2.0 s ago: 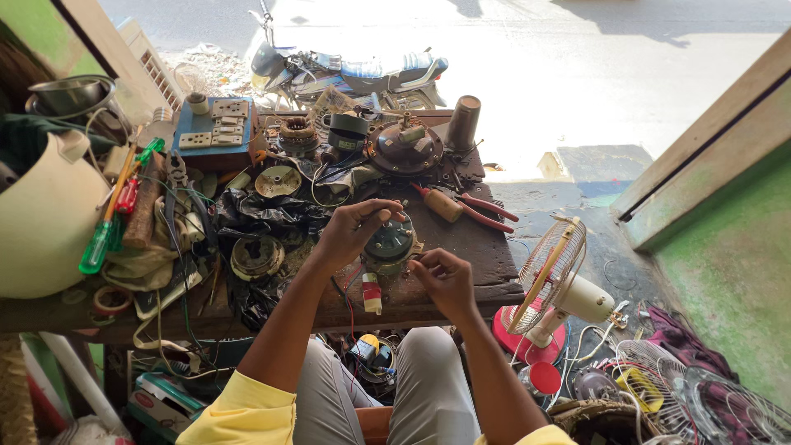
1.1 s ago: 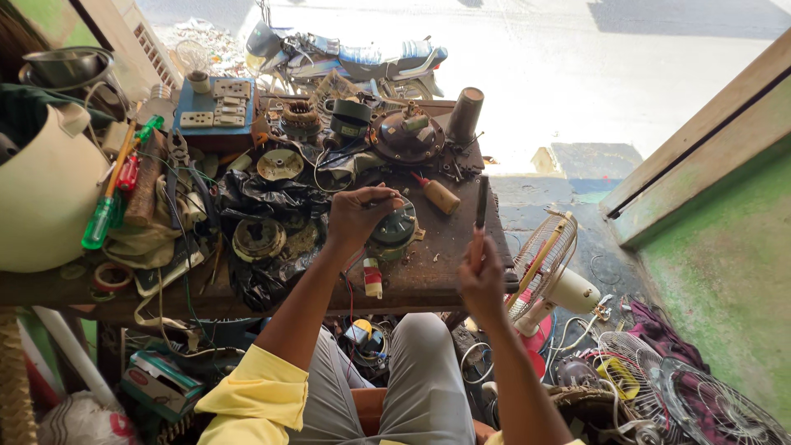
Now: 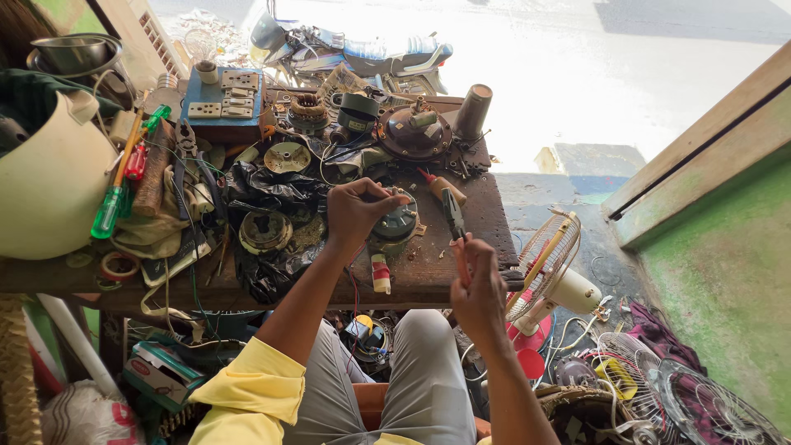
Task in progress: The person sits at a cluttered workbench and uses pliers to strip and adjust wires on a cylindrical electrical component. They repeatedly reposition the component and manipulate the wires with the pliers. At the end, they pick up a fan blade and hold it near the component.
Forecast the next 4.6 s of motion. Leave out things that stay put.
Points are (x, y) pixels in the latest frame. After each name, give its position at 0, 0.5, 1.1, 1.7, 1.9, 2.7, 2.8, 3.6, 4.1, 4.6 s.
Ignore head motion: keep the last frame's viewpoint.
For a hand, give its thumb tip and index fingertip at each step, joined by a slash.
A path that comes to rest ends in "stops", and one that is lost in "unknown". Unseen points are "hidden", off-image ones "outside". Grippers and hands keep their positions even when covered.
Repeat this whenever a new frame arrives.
red-handled pliers: (460, 240) (454, 236) (454, 264) (437, 267) (447, 257) (461, 271) (462, 273) (464, 248) (460, 234) (461, 237)
left hand: (402, 201)/(392, 197) (388, 190)/(395, 174) (398, 191)/(401, 184) (408, 204)/(400, 184) (388, 176)/(410, 182) (417, 199)/(383, 197) (414, 190)/(400, 182) (411, 207)/(398, 193) (364, 178)/(382, 184) (363, 185)/(362, 176)
right hand: (466, 279)/(473, 242) (465, 272)/(461, 224) (459, 305)/(462, 254) (451, 307)/(448, 256) (452, 290)/(456, 247) (473, 310)/(475, 262) (472, 311)/(474, 263) (473, 274)/(469, 240) (456, 257)/(464, 249) (445, 199)/(468, 170)

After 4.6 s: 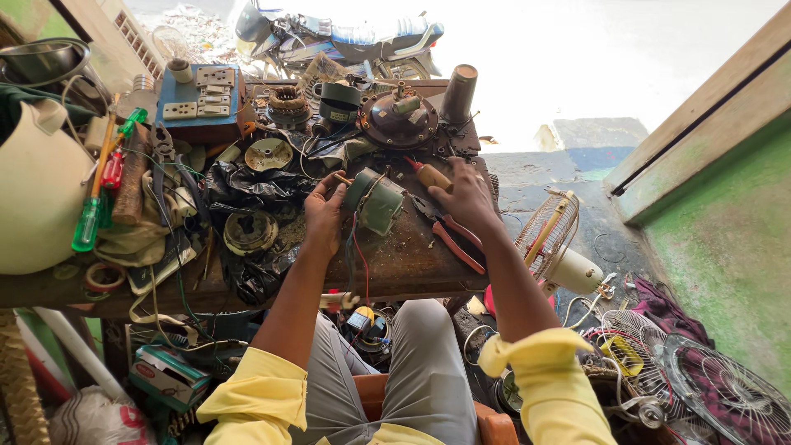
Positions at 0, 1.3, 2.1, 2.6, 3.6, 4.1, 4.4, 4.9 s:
green cylindrical fan motor with wires: (373, 201) (386, 206) stops
oil bottle with red nozzle: (433, 178) (446, 220) (455, 218) (459, 199) (442, 244) (441, 245) (454, 229) (452, 217)
left hand: (345, 182)/(344, 173) (354, 176)/(356, 180) (350, 175)/(353, 184) (352, 179)/(358, 175) (353, 180)/(358, 172) (354, 181)/(361, 176) (354, 180)/(353, 183) (348, 182)/(354, 174)
right hand: (430, 192)/(453, 162) (444, 226)/(452, 208) (451, 221)/(459, 205) (450, 201)/(462, 187) (432, 246)/(443, 230) (431, 246)/(442, 232) (445, 229)/(458, 216) (439, 217)/(451, 204)

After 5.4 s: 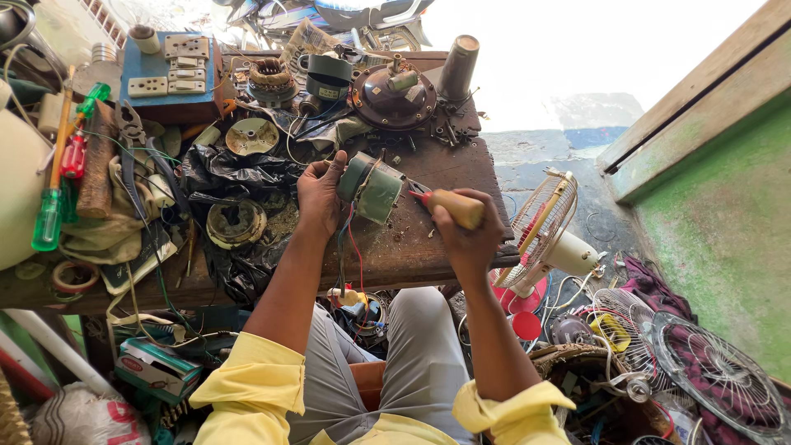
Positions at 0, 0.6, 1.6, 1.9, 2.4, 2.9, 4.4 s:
oil bottle with red nozzle: (455, 208) (451, 224) (448, 226) (459, 229) (438, 213) (435, 210) (469, 171)
left hand: (338, 155)/(333, 163) (332, 155)/(335, 154) (328, 164)/(333, 155) (331, 157)/(333, 153) (342, 148)/(337, 154) (338, 149)/(335, 150) (329, 158)/(340, 146)
right hand: (440, 208)/(457, 194) (436, 223)/(452, 205) (436, 227)/(451, 212) (446, 229)/(460, 215) (424, 214)/(442, 199) (420, 212)/(437, 196) (458, 247)/(470, 228)

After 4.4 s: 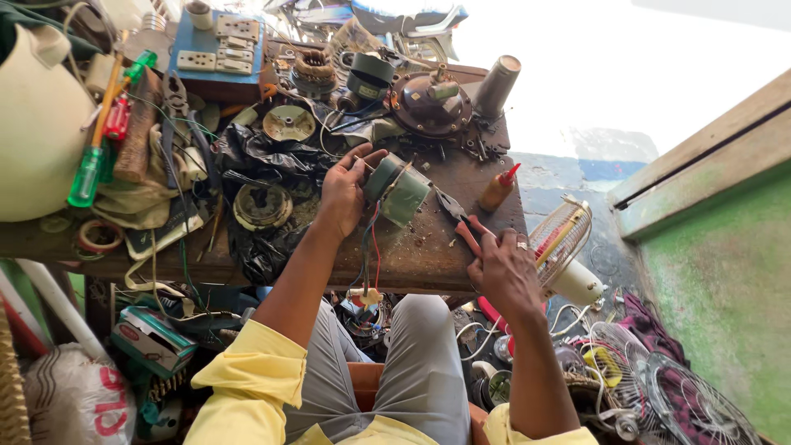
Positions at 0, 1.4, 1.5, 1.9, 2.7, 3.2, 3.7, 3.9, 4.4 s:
red-handled pliers: (465, 222) (448, 256) (451, 248) (455, 249) (467, 233) (468, 236) (464, 247) stops
left hand: (360, 159)/(371, 148) (389, 162)/(401, 158) (387, 161)/(400, 156) (392, 164)/(403, 159) stops
right hand: (476, 262)/(490, 244) (464, 297)/(452, 262) (471, 293)/(461, 252) (474, 291)/(460, 253) (493, 263)/(500, 245) (497, 264)/(498, 246) (475, 278)/(487, 277) (488, 270)/(492, 256) (470, 281)/(473, 277)

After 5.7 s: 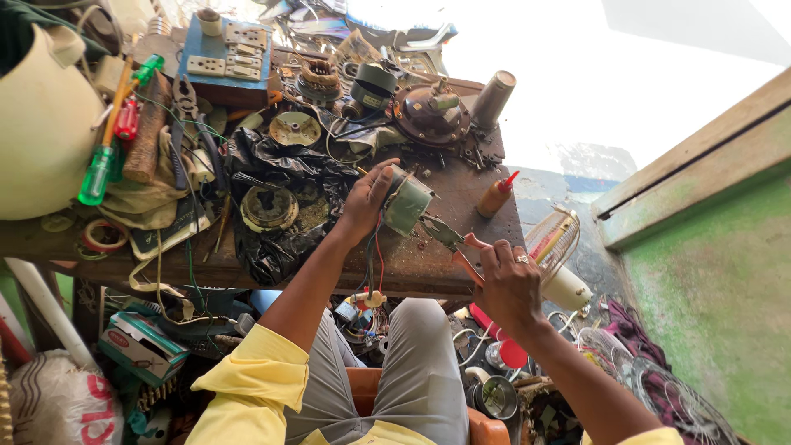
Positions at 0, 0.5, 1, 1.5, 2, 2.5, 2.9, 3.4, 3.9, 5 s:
green cylindrical fan motor with wires: (405, 201) (408, 202) (409, 202) (402, 202) (396, 200) (358, 194) (358, 188) (361, 194) (364, 199) (428, 226)
red-handled pliers: (461, 246) (464, 248) (466, 251) (474, 247) (467, 245) (454, 299) (428, 252) (436, 257) (419, 245) (454, 289)
left hand: (390, 169)/(401, 160) (388, 187)/(379, 174) (389, 188)/(380, 177) (390, 185)/(391, 170) (395, 177)/(394, 159) (329, 164)/(342, 160) (320, 180)/(332, 157) (332, 158)/(358, 154) (336, 207)/(337, 162) (438, 203)/(424, 191)
right hand: (483, 282)/(487, 254) (488, 287)/(487, 260) (483, 282)/(481, 261) (479, 276)/(474, 250) (477, 281)/(476, 248) (453, 301)/(460, 300) (430, 272)/(433, 256) (434, 265)/(432, 248) (434, 270)/(431, 243) (447, 312)/(443, 286)

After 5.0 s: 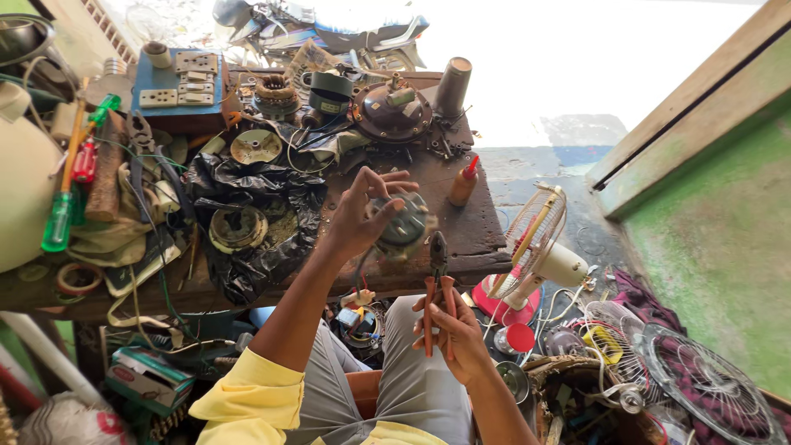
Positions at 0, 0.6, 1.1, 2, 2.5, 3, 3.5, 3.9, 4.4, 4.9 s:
red-handled pliers: (439, 282) (435, 278) (462, 293) (453, 247) (467, 238) (451, 253) (454, 261) (453, 251) (468, 244) (478, 200)
left hand: (405, 200)/(391, 190) (413, 208)/(398, 201) (408, 204)/(406, 191) (419, 209)/(396, 202) (408, 208)/(408, 196) (403, 205)/(412, 191) (383, 173)/(400, 166) (395, 187)/(406, 178) (422, 206)/(402, 182) (409, 201)/(416, 192)
right hand: (434, 305)/(428, 281) (424, 302)/(421, 287) (427, 300)/(437, 297) (463, 288)/(464, 237) (469, 282)/(482, 234) (459, 293)/(463, 244) (463, 289)/(468, 251) (472, 281)/(459, 240) (463, 279)/(474, 236) (480, 233)/(486, 185)

